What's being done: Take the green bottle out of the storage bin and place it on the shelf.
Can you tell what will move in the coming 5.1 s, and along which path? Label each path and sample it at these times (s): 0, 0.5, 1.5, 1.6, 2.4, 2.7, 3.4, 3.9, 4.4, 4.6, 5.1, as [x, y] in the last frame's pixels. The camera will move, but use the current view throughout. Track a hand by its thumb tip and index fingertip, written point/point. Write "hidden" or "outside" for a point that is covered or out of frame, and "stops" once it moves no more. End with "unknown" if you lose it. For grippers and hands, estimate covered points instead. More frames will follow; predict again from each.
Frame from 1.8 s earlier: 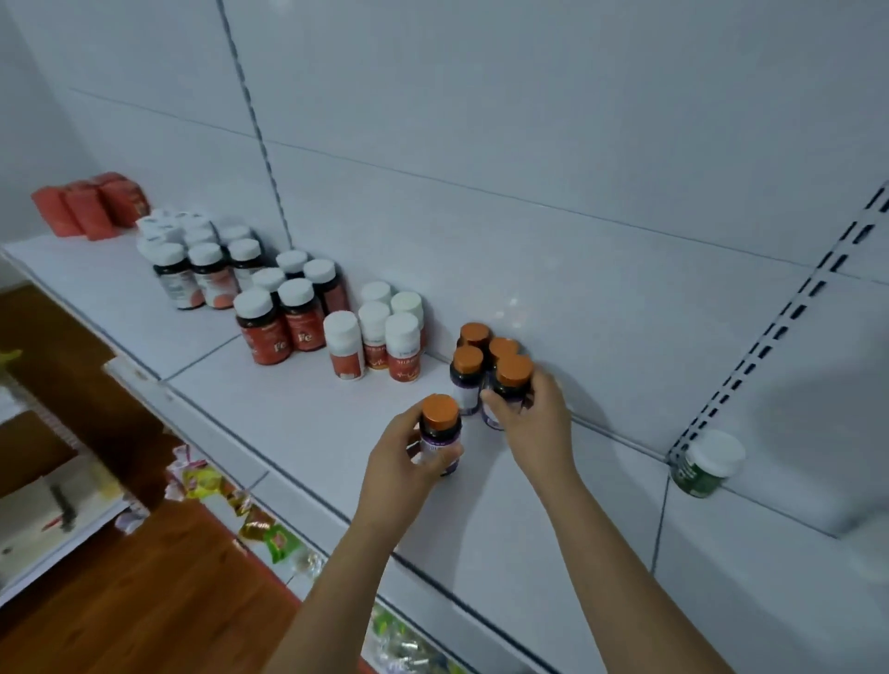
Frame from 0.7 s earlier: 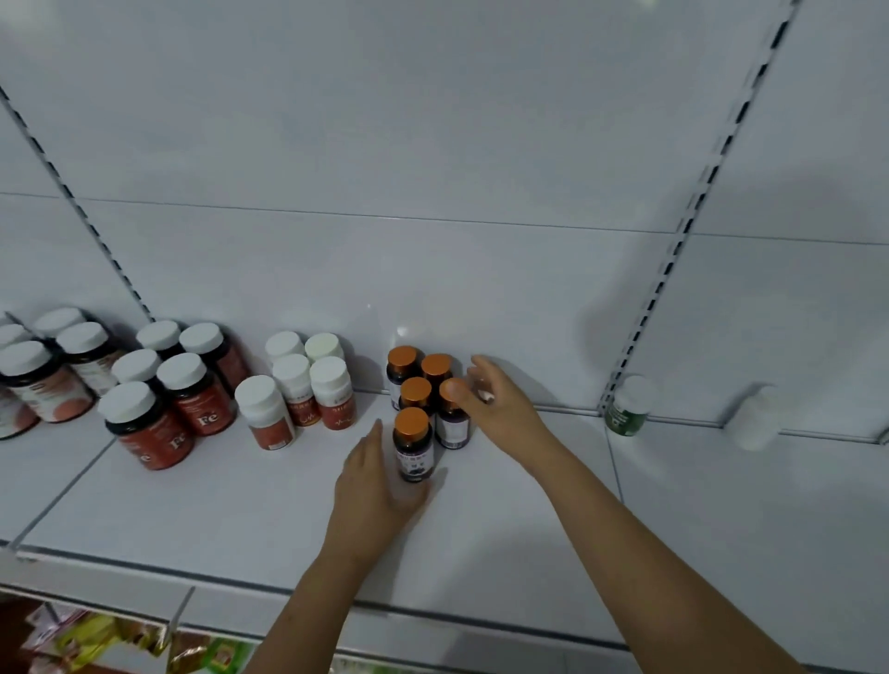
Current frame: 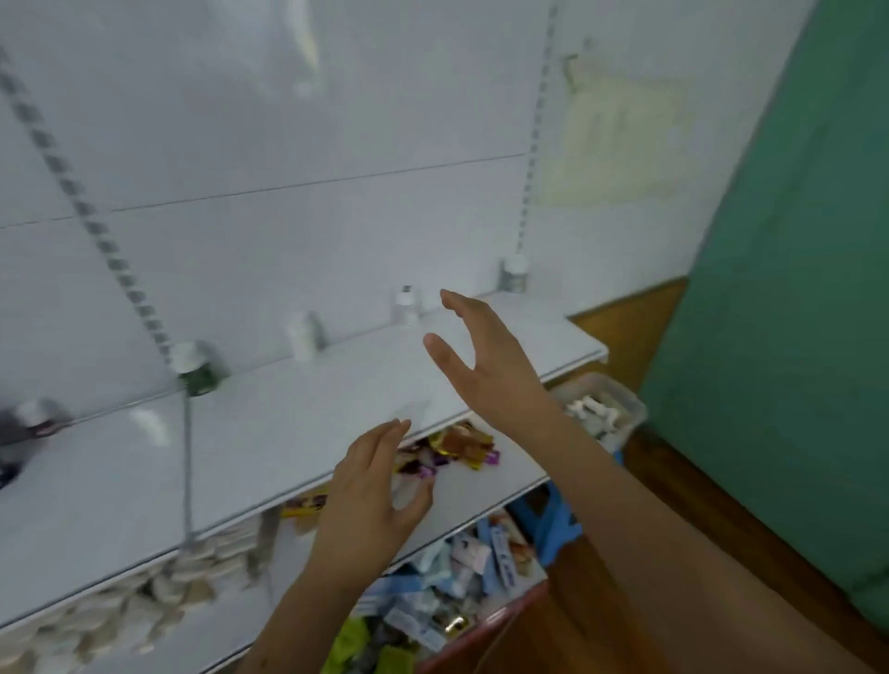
white bottle with green label: hidden hidden hidden hidden [583, 405] [577, 414] [602, 378] [631, 277] [620, 326] [583, 365] [409, 401]
white bottle with green label: hidden hidden hidden hidden [612, 427] [610, 441] [622, 378] [632, 283] [603, 288] [579, 305] [412, 321]
left hand: [432, 475]/[409, 419] [687, 481]/[666, 427] [653, 386]/[630, 381] [644, 380]/[620, 385] [598, 415]/[581, 419] [587, 416]/[565, 419] [593, 382]/[595, 382] [649, 273]/[619, 288] [630, 323]/[610, 322] [592, 364]/[581, 358] [422, 394]/[395, 399]
right hand: [428, 333]/[443, 289] [762, 371]/[782, 339] [685, 315]/[689, 307] [670, 321]/[670, 314] [617, 421]/[618, 424] [596, 436]/[602, 439] [616, 379]/[620, 382] [635, 282]/[620, 292] [602, 296]/[588, 298] [581, 313]/[562, 316] [413, 333]/[396, 320]

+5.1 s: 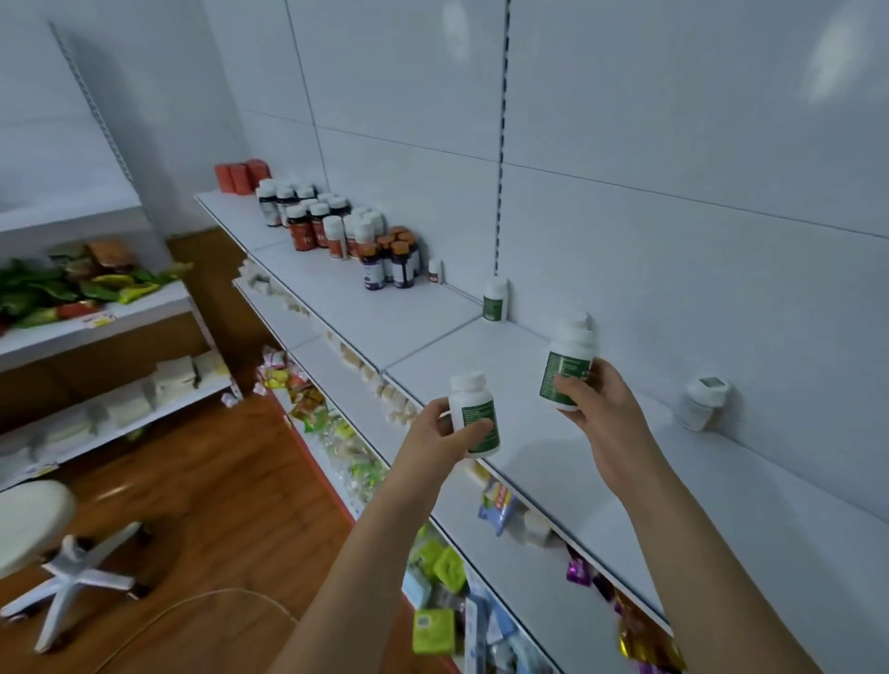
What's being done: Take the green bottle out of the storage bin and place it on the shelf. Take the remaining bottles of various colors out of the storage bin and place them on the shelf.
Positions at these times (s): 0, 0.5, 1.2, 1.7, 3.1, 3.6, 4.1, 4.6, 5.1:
white bottle with green label: [474, 414] [444, 325] [469, 302] stops
white bottle with green label: [567, 368] [508, 316] [510, 309] [508, 301] stops
left hand: [487, 422]/[474, 403] [455, 340]/[444, 318] [454, 312]/[469, 304] [459, 329]/[464, 307] outside outside outside outside outside
right hand: [555, 378]/[561, 356] [497, 320]/[517, 309] [492, 332]/[515, 322] [485, 328]/[520, 322] unknown

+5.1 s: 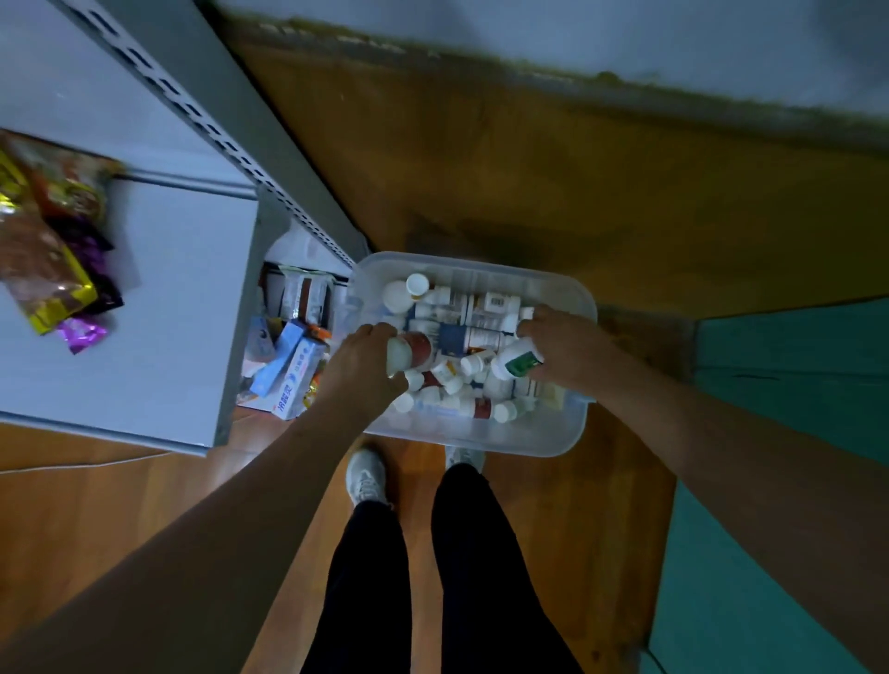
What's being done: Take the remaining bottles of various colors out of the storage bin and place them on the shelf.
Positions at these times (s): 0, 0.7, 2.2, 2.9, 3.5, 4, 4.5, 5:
white bottle with green label: [517, 360] outside hidden hidden hidden hidden hidden hidden
red bottle with white cap: [410, 352] outside hidden hidden hidden hidden hidden hidden
left hand: [403, 380]/[394, 337] outside unknown
right hand: [521, 375]/[516, 332] outside unknown

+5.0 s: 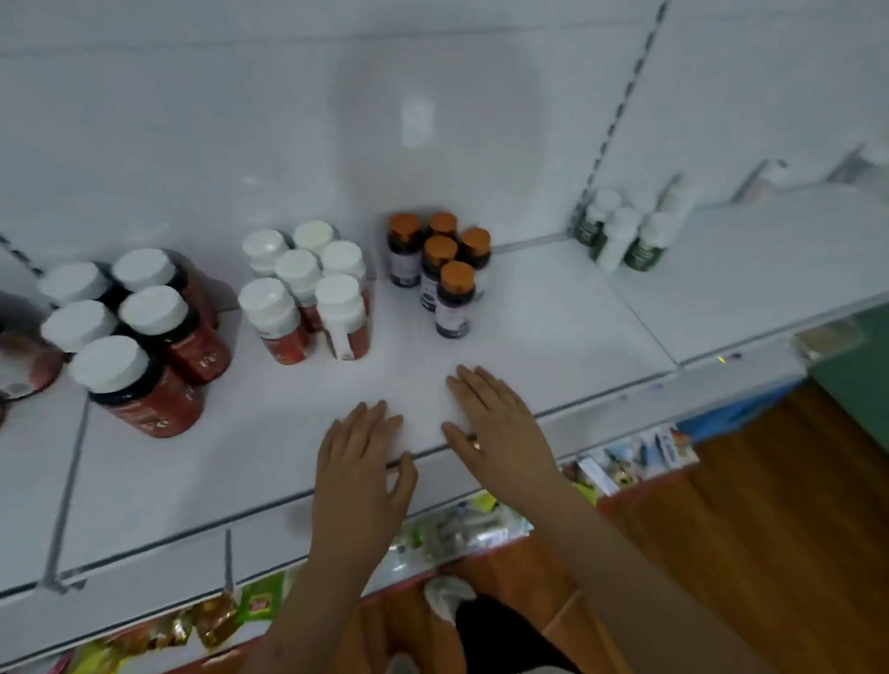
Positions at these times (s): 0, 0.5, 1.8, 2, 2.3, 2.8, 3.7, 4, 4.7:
left hand: [404, 454]/[398, 420] [696, 569]/[693, 520] outside outside outside outside [781, 353]/[767, 359] [770, 357]/[757, 360] [787, 351]/[761, 348]
right hand: [445, 421]/[452, 380] [780, 512]/[803, 471] outside outside outside outside [814, 355]/[807, 354] [802, 361]/[801, 353] [805, 362]/[794, 351]

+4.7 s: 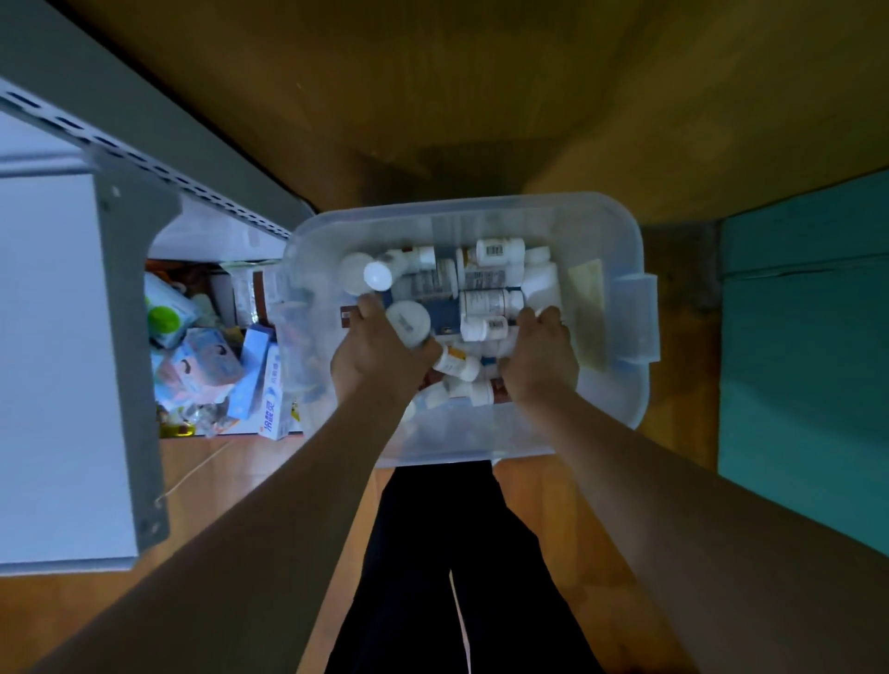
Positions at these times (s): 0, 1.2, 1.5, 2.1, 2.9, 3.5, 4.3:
wide white jar with printed label: [406, 327] [456, 325] hidden hidden hidden hidden hidden
left hand: [434, 335]/[376, 306] [503, 419]/[483, 338] unknown
right hand: [515, 354]/[520, 319] outside/[775, 230] unknown

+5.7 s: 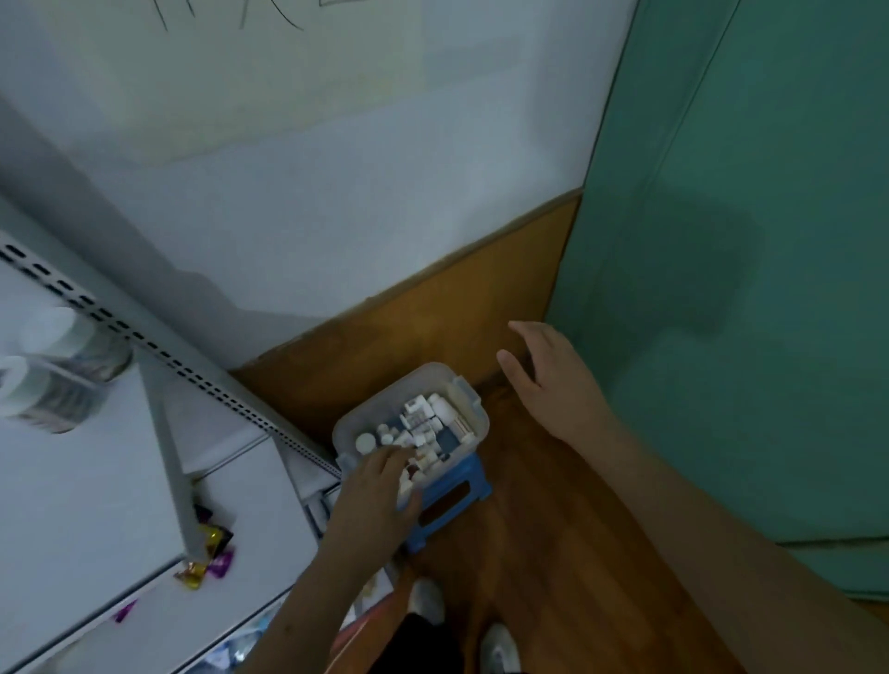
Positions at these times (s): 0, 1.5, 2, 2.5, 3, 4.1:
white bottle with blue label: hidden hidden hidden [394, 445] [335, 354] outside
white bottle with orange-striped label: hidden [452, 428] [450, 433] [442, 412] [385, 302] outside
left hand: [423, 484]/[415, 455] [395, 459]/[377, 468] [394, 465]/[375, 472] [406, 442]/[388, 452] [344, 357]/[340, 356] outside
right hand: [503, 350]/[513, 324] [448, 442]/[459, 429] [449, 440]/[454, 436] [434, 412]/[444, 399] [394, 297]/[382, 314] outside

